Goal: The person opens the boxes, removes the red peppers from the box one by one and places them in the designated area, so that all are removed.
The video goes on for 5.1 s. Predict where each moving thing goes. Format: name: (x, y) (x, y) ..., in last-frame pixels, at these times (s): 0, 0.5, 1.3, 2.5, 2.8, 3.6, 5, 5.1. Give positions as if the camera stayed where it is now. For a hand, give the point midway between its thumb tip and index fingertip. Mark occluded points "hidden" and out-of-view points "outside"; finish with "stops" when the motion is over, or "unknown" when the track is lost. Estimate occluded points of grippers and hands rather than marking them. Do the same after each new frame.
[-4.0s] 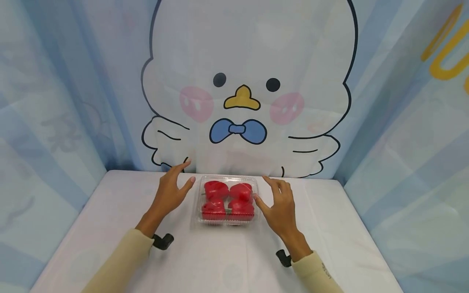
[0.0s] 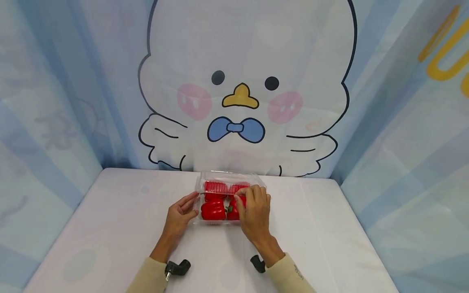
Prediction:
clear plastic box lid: (230, 181) (229, 173) (229, 166) (230, 155) stops
right hand: (239, 194) (244, 177) (256, 164) (260, 159) (259, 161) (257, 165) (243, 201) (240, 204)

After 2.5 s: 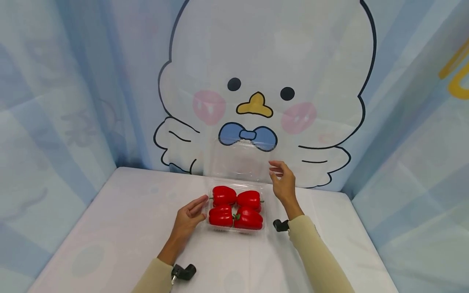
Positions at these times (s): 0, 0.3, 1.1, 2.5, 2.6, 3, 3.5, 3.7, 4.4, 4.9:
red bell pepper: (249, 219) (249, 219) (249, 219) (249, 219) (249, 219) (248, 220) (247, 220) (247, 219) (252, 212) (265, 201)
right hand: (271, 166) (270, 169) (267, 173) (252, 208) (250, 211) (244, 215) (242, 217) (242, 216) (248, 209) (262, 198)

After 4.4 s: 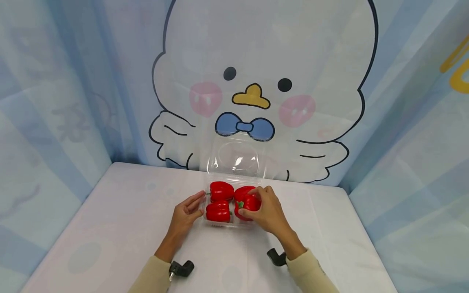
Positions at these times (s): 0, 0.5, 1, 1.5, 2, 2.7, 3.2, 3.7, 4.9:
red bell pepper: (251, 205) (263, 194) (275, 191) (279, 192) stops
right hand: (247, 202) (260, 191) (274, 185) (278, 187) (277, 189) (275, 187) (264, 184) (251, 190) (247, 196)

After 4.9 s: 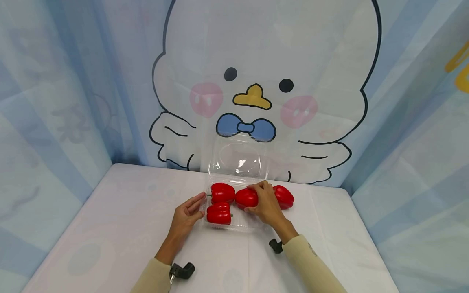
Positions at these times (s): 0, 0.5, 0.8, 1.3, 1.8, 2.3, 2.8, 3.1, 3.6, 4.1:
red bell pepper: (248, 199) (249, 198) (250, 197) (257, 194) (265, 194) (275, 196) (282, 200) (284, 205) (285, 214) (285, 218)
right hand: (248, 198) (248, 198) (249, 196) (257, 193) (265, 193) (274, 195) (282, 200) (284, 203) (286, 212) (286, 215)

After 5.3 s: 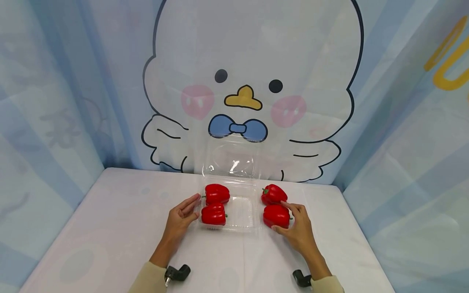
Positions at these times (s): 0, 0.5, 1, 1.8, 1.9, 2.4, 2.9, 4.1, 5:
red bell pepper: (213, 215) (213, 215) (213, 215) (213, 215) (213, 215) (213, 215) (214, 214) (216, 212) (226, 204)
right hand: (279, 213) (277, 203) (259, 199) (232, 200) (229, 200) (217, 205) (214, 209) (218, 206) (229, 198)

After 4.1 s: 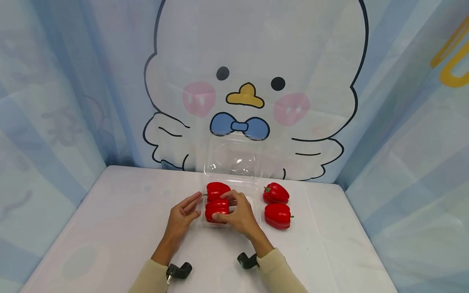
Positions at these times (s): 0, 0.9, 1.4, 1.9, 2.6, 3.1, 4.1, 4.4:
red bell pepper: (218, 211) (227, 203) (239, 197) (251, 192) (267, 189) (281, 187) (303, 185) (308, 187)
right hand: (220, 205) (230, 197) (243, 191) (255, 185) (271, 182) (286, 180) (309, 178) (313, 179)

